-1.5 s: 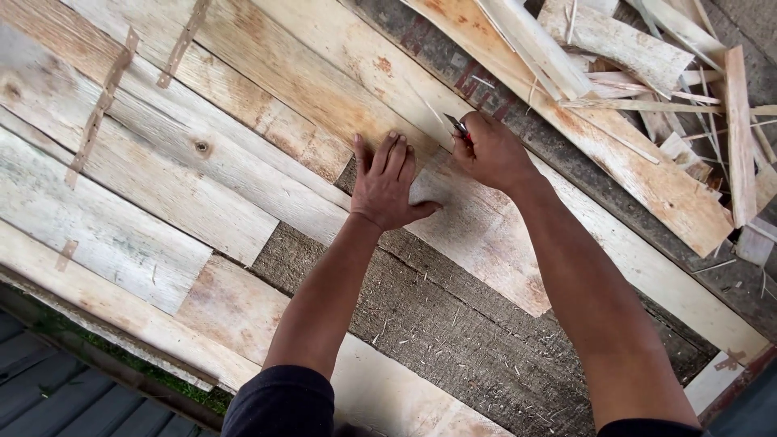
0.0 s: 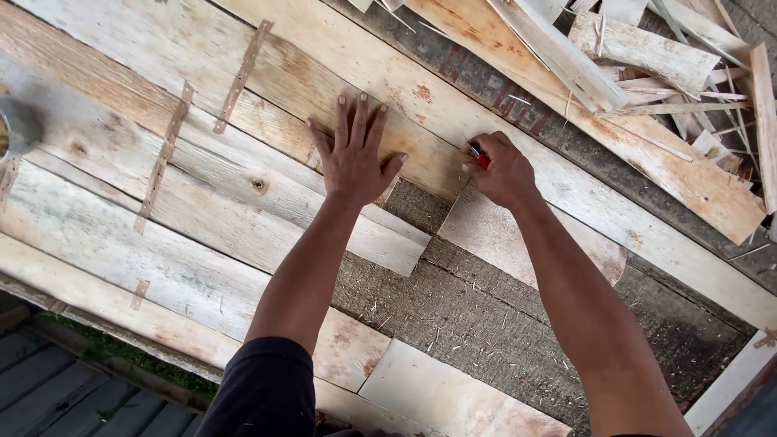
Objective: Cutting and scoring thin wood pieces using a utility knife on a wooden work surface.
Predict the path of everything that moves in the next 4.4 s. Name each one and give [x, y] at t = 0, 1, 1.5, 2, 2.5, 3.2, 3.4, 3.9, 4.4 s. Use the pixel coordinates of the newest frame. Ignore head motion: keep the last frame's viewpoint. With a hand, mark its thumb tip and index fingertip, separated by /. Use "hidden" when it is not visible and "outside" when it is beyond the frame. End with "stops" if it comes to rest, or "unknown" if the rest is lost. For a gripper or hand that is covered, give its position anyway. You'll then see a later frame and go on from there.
red utility knife: [478, 154] [477, 149] [296, 43] [292, 43] [292, 43] hidden hidden hidden hidden
left hand: [402, 156]/[384, 107] [377, 120]/[327, 62] [361, 105]/[318, 64] [359, 104]/[319, 66] [358, 103]/[318, 66] [362, 106]/[318, 68] [337, 98]/[316, 70] [335, 94]/[314, 69] [338, 95]/[316, 75]
right hand: [467, 166]/[468, 149] [465, 161]/[470, 152] [299, 51]/[310, 51] [294, 51]/[301, 45] [294, 53]/[301, 46] [300, 62]/[310, 54] [306, 61]/[314, 56] [327, 71]/[335, 68] [355, 85]/[362, 85]

